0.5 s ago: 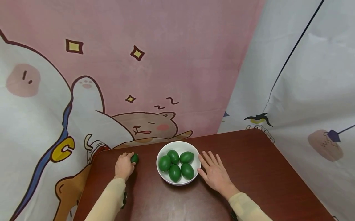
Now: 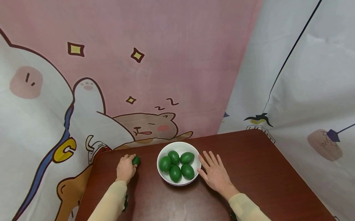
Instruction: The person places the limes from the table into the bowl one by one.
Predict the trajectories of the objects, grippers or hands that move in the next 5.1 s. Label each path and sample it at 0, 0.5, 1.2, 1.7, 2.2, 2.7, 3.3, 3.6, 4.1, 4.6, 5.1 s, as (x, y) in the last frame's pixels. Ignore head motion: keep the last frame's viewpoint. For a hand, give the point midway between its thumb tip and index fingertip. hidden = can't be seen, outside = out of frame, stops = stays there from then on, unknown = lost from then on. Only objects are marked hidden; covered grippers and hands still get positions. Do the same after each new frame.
green lime: (135, 161) (136, 163) (139, 167) (139, 167) (139, 165) (140, 162) (143, 159) (146, 158) (151, 157) (157, 157) (163, 159)
left hand: (139, 160) (141, 162) (143, 166) (144, 166) (143, 164) (144, 161) (148, 158) (150, 157) (156, 156) (162, 156) (167, 158)

